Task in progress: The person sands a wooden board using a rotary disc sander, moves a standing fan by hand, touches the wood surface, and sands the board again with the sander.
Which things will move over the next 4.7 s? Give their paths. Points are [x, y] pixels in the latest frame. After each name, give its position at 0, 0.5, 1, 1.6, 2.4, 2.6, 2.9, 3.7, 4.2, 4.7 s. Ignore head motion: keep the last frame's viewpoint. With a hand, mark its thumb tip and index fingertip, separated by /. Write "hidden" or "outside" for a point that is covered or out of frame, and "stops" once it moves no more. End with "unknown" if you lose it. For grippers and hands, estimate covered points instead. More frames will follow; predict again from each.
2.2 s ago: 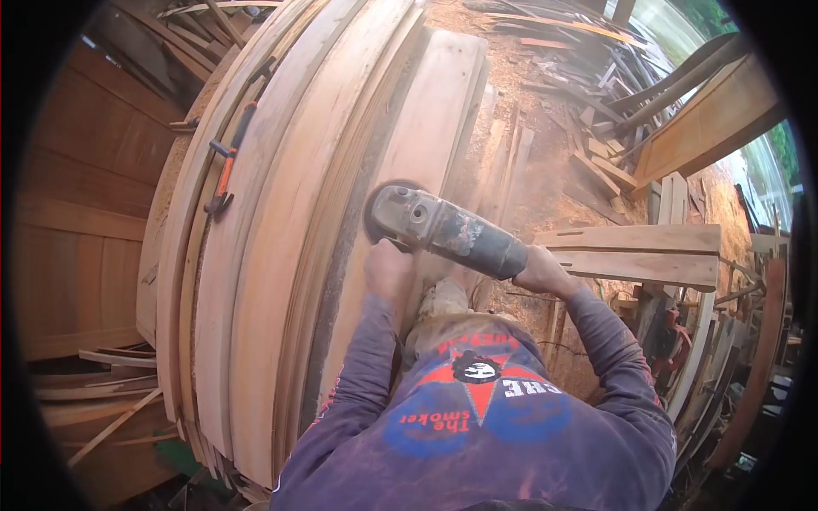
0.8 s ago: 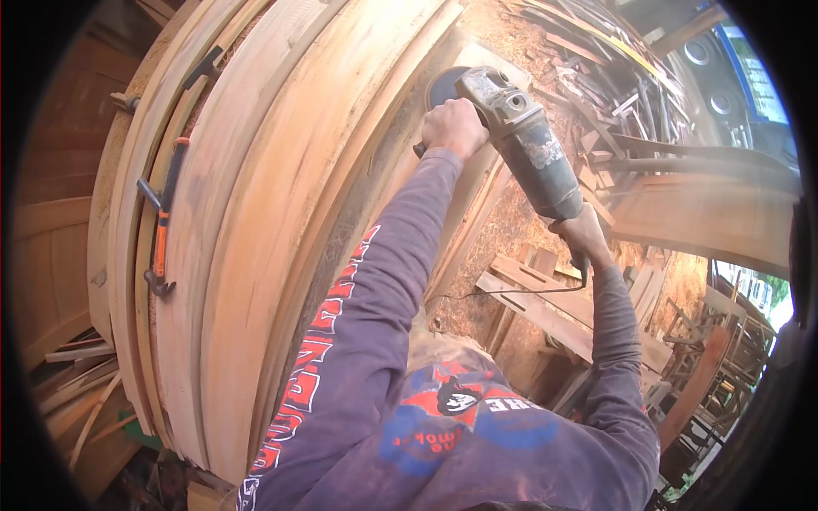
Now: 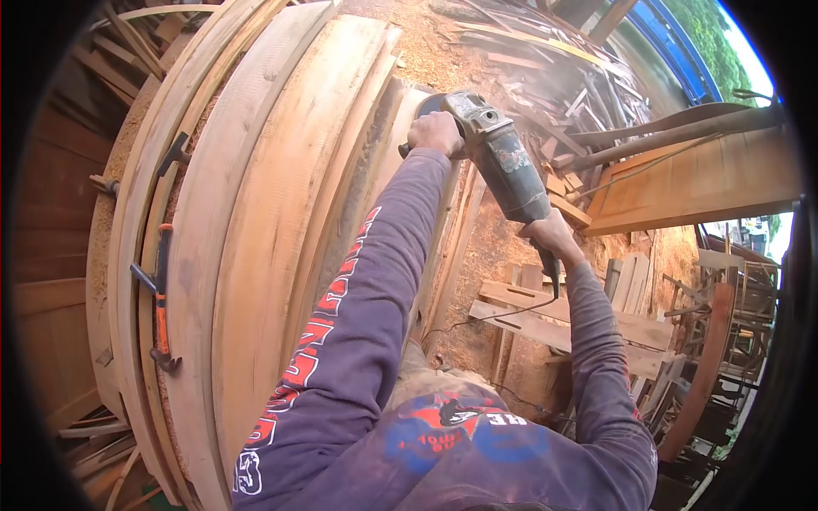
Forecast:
gray rotary disc sander: [496, 148] [500, 131] [489, 117] [485, 230] [418, 413] [402, 436] [381, 466] [360, 491] [413, 429] [414, 437]
left hand: [453, 137]/[443, 128] [458, 122]/[449, 115] [440, 108]/[429, 103] [444, 231]/[425, 224] [381, 429]/[371, 420] [373, 454]/[365, 448] [364, 482]/[355, 479] outside/[347, 509] [379, 453]/[371, 448] [382, 463]/[375, 460]
right hand: [525, 230]/[529, 224] [529, 211]/[534, 207] [521, 193]/[526, 190] [517, 305]/[523, 296] [470, 437]/[475, 429] [461, 455]/[461, 443] [443, 475]/[442, 464] [413, 494]/[407, 481] [467, 447]/[471, 436] [471, 450]/[474, 438]

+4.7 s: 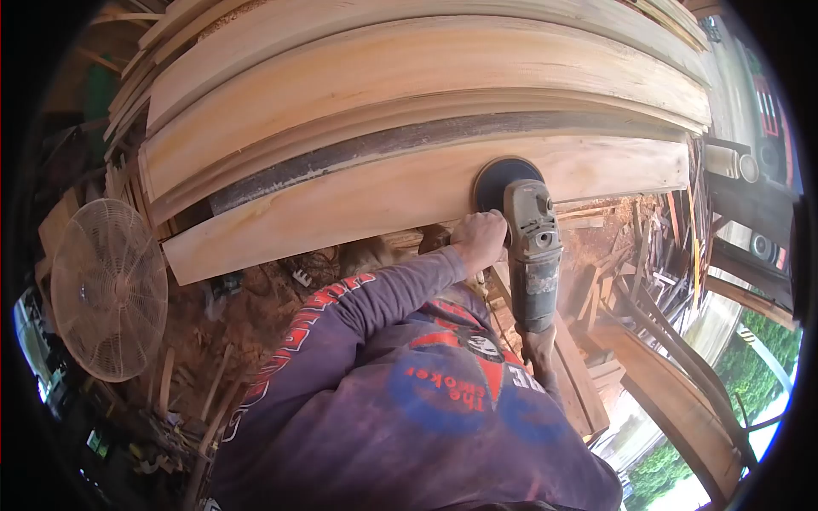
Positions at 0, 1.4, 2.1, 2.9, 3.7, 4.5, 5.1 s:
gray rotary disc sander: [534, 253] [434, 284] [536, 263] [394, 244] [296, 247] [414, 243] [271, 258]
left hand: [495, 238]/[490, 228] [380, 289]/[375, 274] [496, 251]/[494, 242] [346, 262]/[335, 251] [264, 270]/[255, 262] [367, 258]/[353, 244] [252, 275]/[247, 267]
right hand: [521, 323]/[527, 317] [445, 349]/[458, 338] [519, 330]/[528, 322] [431, 309]/[444, 297] [348, 300]/[362, 276] [442, 316]/[459, 307] [330, 308]/[347, 285]

